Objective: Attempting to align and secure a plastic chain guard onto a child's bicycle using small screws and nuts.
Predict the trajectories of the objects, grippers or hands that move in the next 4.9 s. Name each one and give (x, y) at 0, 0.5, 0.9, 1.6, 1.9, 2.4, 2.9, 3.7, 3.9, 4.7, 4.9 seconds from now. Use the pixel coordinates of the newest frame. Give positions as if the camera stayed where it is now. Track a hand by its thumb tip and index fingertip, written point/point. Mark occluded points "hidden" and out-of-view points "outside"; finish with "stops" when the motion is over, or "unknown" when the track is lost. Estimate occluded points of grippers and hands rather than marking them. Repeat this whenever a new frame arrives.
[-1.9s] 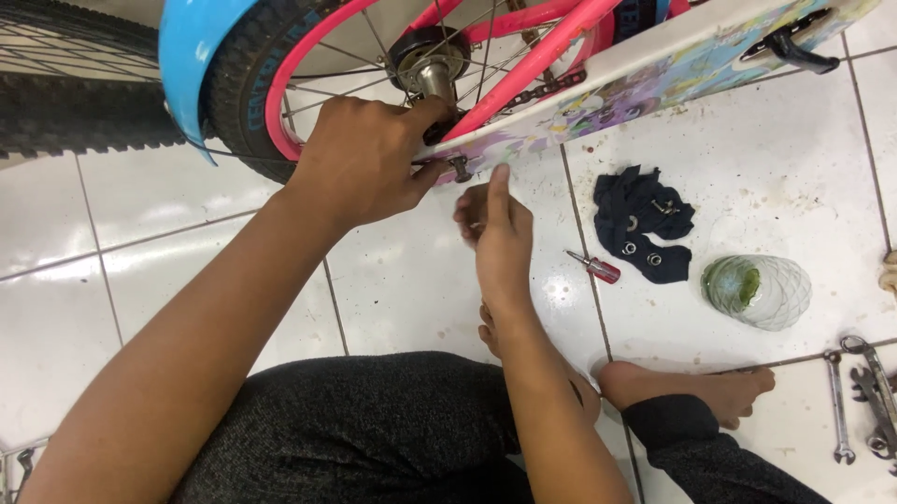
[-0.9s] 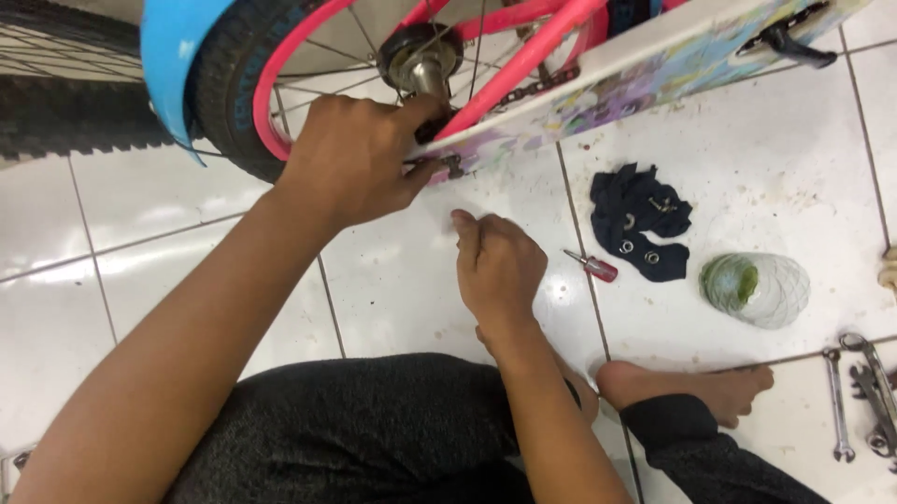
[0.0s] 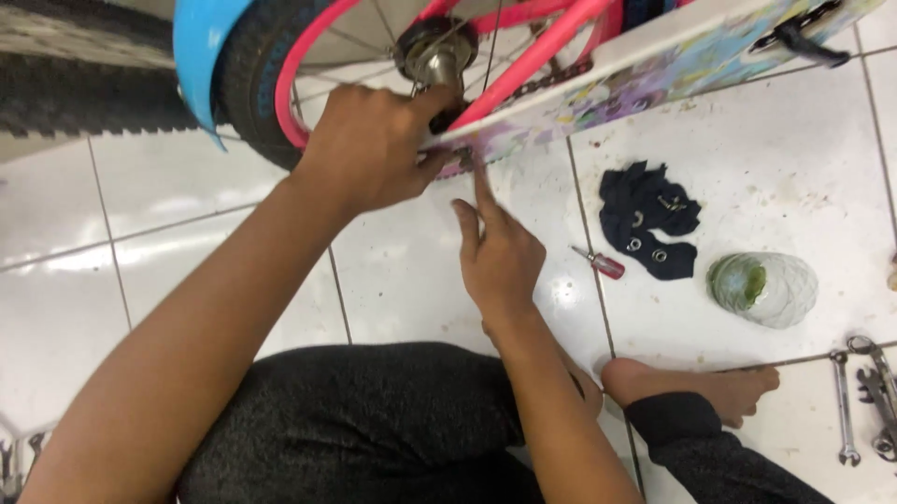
left hand: (432, 151)/(440, 94) (432, 156)/(435, 97) (438, 174)/(445, 116) (435, 172)/(446, 120) (434, 173)/(445, 126) (426, 177)/(438, 127) (428, 174)/(434, 125) (413, 163)/(421, 111) (412, 165)/(419, 112) (418, 175)/(423, 124) (417, 171)/(422, 122)
right hand: (457, 203)/(478, 163) (460, 210)/(470, 178) (464, 213)/(479, 199) (460, 194)/(483, 165) (456, 185)/(470, 190) (474, 180)/(471, 200) (495, 165)/(463, 195) (476, 212)/(503, 160) (456, 214)/(509, 151) (465, 173)/(535, 123) (451, 170)/(536, 124)

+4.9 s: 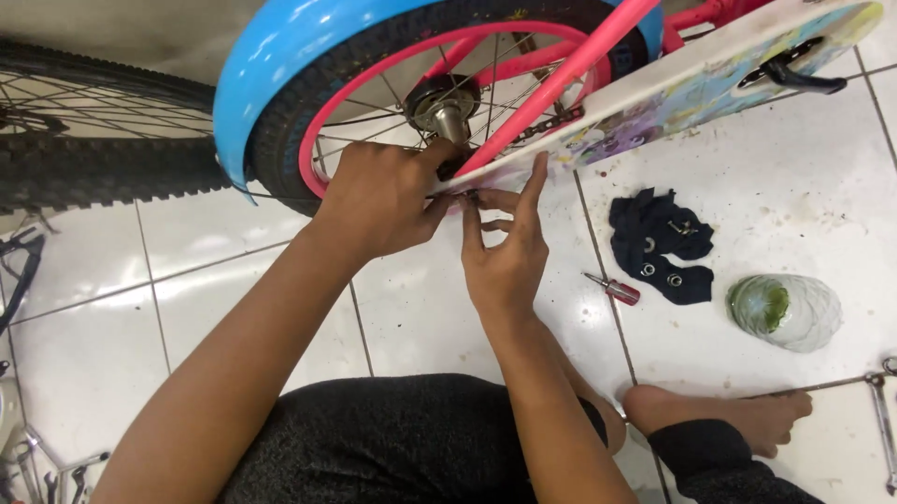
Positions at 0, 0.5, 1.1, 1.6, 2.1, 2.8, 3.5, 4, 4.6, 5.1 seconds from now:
right hand: (468, 202)/(547, 159) (476, 194)/(551, 173) (485, 186)/(513, 189) (470, 189)/(464, 219) (474, 186)/(453, 214) (481, 184)/(457, 200) (491, 182)/(456, 201) (478, 180)/(461, 209) (479, 185)/(456, 204) (467, 189)/(443, 219)

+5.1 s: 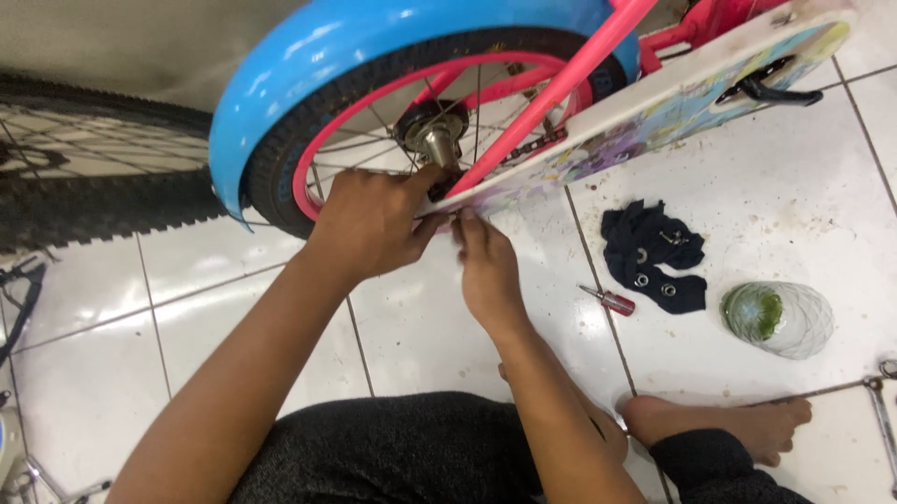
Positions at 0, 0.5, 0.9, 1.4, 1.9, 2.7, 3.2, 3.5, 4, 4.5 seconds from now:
right hand: (466, 211)/(445, 241) (465, 211)/(451, 235) (492, 205)/(465, 234) (482, 208)/(468, 227) (461, 214)/(462, 234) (476, 213)/(457, 238) (475, 209)/(450, 227) (483, 211)/(474, 219) (479, 211)/(460, 235) (469, 210)/(453, 237)

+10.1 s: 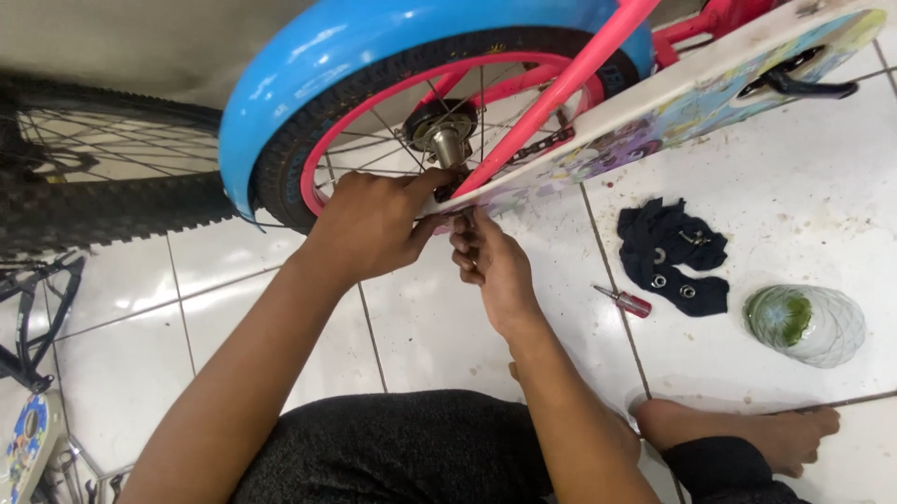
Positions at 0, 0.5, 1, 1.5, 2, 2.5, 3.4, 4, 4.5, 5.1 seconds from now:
small metal axle nut: (467, 214) (590, 200) stops
left hand: (431, 222)/(439, 182) (419, 232)/(424, 201) (490, 396)/(477, 367) (553, 340)/(540, 355) (584, 309)/(578, 312) (587, 316)/(587, 308) (534, 335)/(532, 328) (539, 346)/(539, 338) (599, 296)/(630, 264) (594, 297)/(633, 267)
right hand: (480, 205)/(459, 230) (518, 278)/(501, 280) (678, 342)/(669, 328) (673, 344)/(673, 315) (712, 358)/(696, 321) (758, 382)/(720, 346) (664, 325)/(639, 285) (652, 311)/(645, 284) (705, 300)/(685, 268) (693, 326)/(671, 289)

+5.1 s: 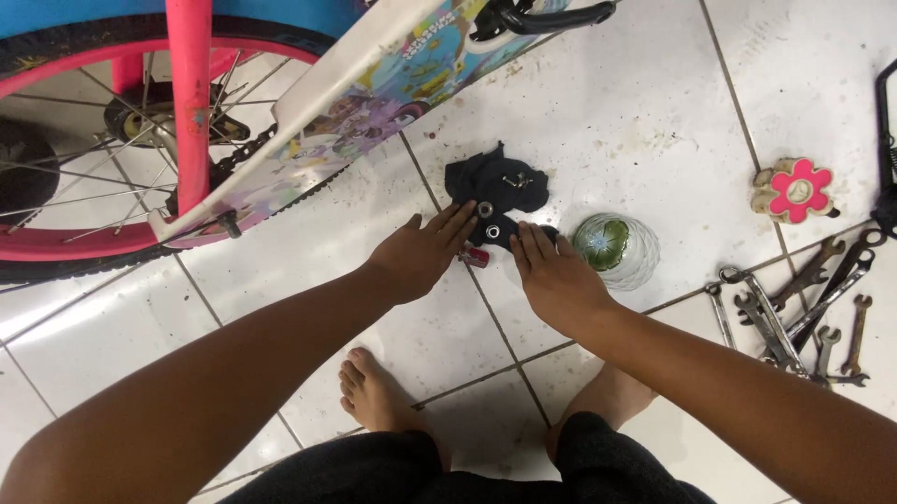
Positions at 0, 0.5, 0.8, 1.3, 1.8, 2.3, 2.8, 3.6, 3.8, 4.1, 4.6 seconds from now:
left hand: (433, 261)/(470, 221) (417, 267)/(454, 217) (412, 268)/(445, 222) (385, 262)/(408, 208) (391, 262)/(427, 206) (397, 259)/(437, 212) (352, 273)/(376, 217) (208, 192)/(247, 198) (198, 196)/(233, 202) (309, 255)/(332, 283) (428, 244)/(434, 224)
right hand: (535, 274)/(514, 237) (536, 266)/(506, 226) (538, 264)/(507, 227) (519, 257)/(482, 223) (511, 249)/(480, 206) (506, 256)/(486, 205) (421, 271)/(397, 234) (304, 263)/(268, 222) (283, 264)/(240, 221) (383, 267)/(367, 238) (536, 305)/(506, 270)

